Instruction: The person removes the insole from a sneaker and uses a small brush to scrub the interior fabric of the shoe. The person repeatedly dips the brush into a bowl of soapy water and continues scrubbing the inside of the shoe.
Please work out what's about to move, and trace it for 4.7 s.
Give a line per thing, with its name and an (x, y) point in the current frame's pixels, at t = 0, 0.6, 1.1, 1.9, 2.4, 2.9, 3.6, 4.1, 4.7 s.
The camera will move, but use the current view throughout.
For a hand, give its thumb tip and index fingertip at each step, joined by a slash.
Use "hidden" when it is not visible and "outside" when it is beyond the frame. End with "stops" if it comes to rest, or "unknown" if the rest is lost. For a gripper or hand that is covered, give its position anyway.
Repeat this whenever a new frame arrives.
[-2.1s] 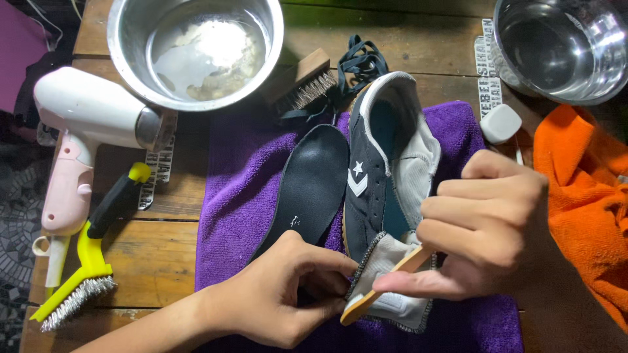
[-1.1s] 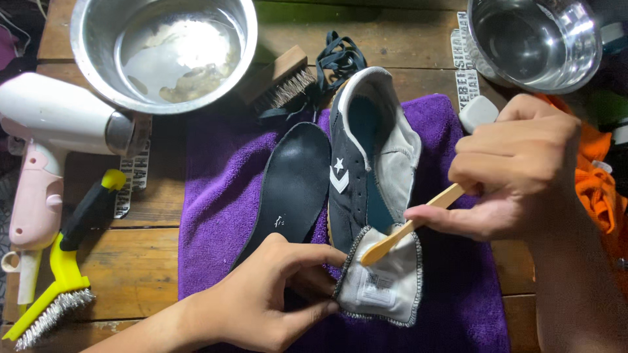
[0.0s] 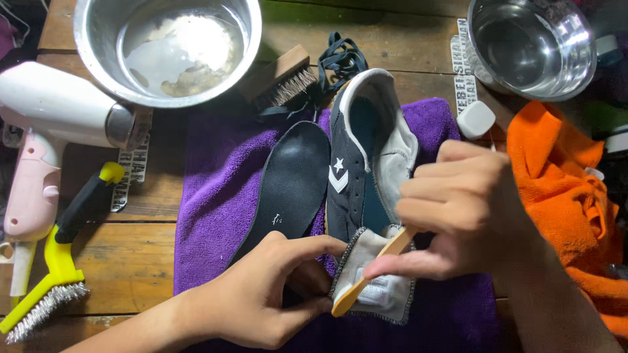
wooden toothbrush: (379, 266) (376, 269) (402, 236) (417, 215) (373, 262) (408, 224) (376, 267) (419, 221) (409, 226)
left hand: (332, 307)/(353, 267) (329, 304)/(346, 277) (335, 305)/(352, 278) (332, 302)/(354, 258) (311, 303)/(357, 266) (332, 306)/(362, 262) (321, 306)/(358, 266) (338, 305)/(363, 261) (337, 303)/(362, 263)
right hand: (357, 281)/(437, 232) (364, 298)/(439, 234) (386, 261)/(470, 208) (404, 230)/(488, 197) (354, 284)/(441, 232) (391, 240)/(483, 207) (354, 289)/(442, 242) (401, 230)/(500, 203) (388, 235)/(484, 209)

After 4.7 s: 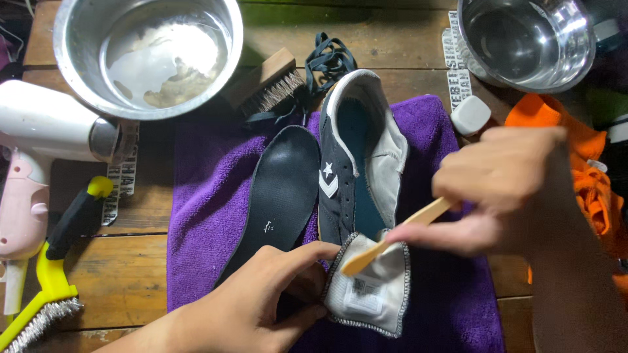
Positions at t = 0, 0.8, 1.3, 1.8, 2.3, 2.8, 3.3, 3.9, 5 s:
wooden toothbrush: (400, 232) (367, 280) (407, 226) (369, 267) (378, 248) (395, 231) (362, 278) (363, 278) (398, 224)
left hand: (329, 313)/(354, 272) (314, 316)/(352, 276) (323, 313)/(356, 271) (317, 314)/(346, 284) (322, 317)/(349, 286) (324, 314)/(351, 279) (307, 312)/(347, 280) (301, 319)/(346, 280) (318, 314)/(349, 272)
right hand: (379, 242)/(477, 213) (347, 302)/(428, 250) (387, 239)/(483, 208) (348, 283)/(436, 242) (358, 261)/(446, 225) (376, 241)/(467, 208) (339, 300)/(418, 246) (343, 304)/(423, 250) (381, 223)/(473, 200)

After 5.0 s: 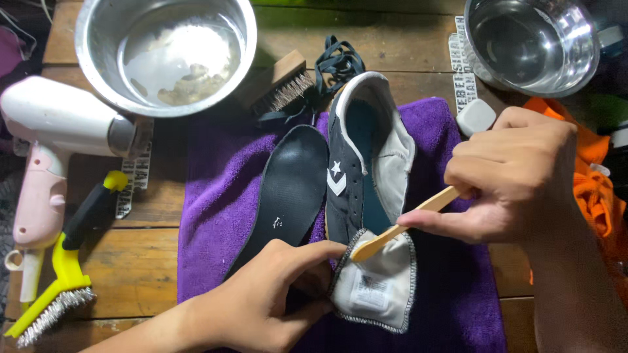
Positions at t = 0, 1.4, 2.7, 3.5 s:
wooden toothbrush: (408, 222) (406, 262) (233, 53) (228, 57)
left hand: (327, 308)/(359, 268) (331, 310)/(357, 283) (345, 296)/(365, 269) (346, 303)/(345, 294)
right hand: (392, 220)/(482, 201) (382, 272)/(466, 236) (257, 61)/(295, 74) (251, 74)/(262, 72)

